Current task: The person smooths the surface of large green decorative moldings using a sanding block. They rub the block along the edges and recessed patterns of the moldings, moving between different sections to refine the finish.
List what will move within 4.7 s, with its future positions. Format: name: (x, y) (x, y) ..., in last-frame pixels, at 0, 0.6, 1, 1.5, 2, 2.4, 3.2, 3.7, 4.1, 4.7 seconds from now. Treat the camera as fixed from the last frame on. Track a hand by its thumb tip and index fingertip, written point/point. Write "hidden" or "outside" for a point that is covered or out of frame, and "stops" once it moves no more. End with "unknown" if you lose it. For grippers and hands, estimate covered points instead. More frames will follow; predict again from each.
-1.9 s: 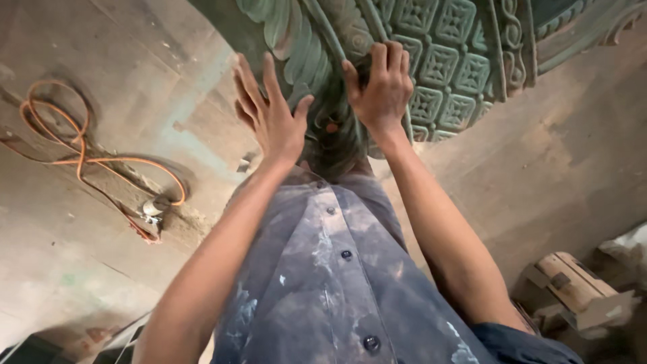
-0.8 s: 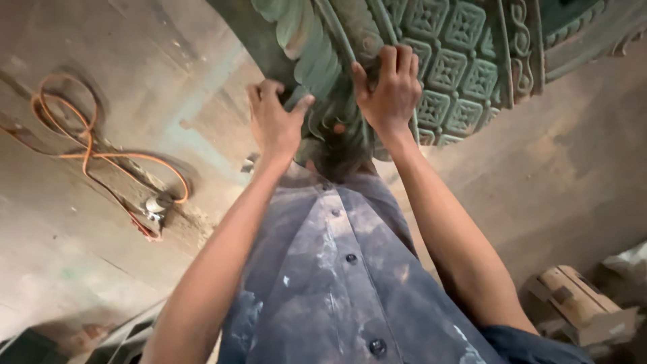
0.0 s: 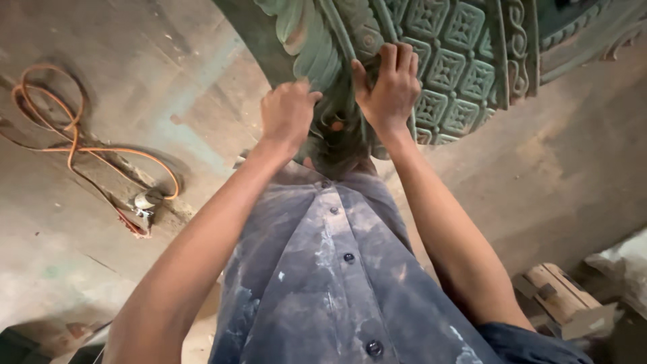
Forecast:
small gray-blue sanding block: (304, 87) (307, 92) (304, 96) (301, 100) (300, 94) (303, 90) hidden hidden hidden (308, 96)

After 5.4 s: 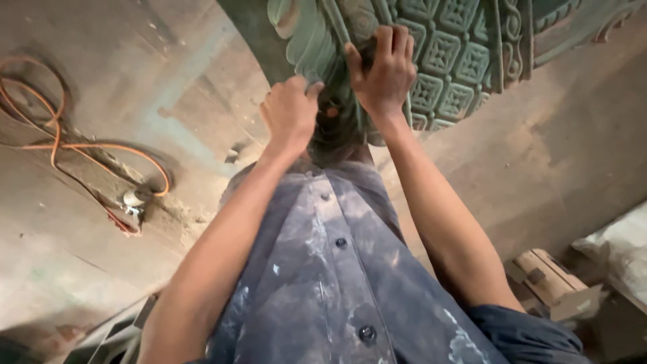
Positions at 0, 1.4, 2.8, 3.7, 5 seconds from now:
small gray-blue sanding block: (310, 86) (334, 60) hidden hidden (296, 97)
left hand: (323, 85)/(309, 95) (334, 54)/(324, 58) (311, 72)/(312, 71) (297, 97)/(300, 97) (306, 93)/(288, 103)
right hand: (348, 49)/(375, 41) (350, 47)/(374, 39) (342, 79)/(367, 41) (350, 69)/(376, 36) (348, 68)/(374, 34)

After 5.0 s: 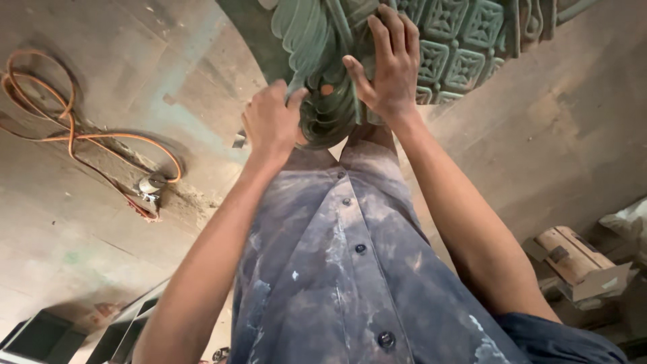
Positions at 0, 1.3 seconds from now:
left hand: (303, 85)/(285, 96) (302, 108)/(291, 99)
right hand: (347, 57)/(374, 19) (351, 87)/(375, 48)

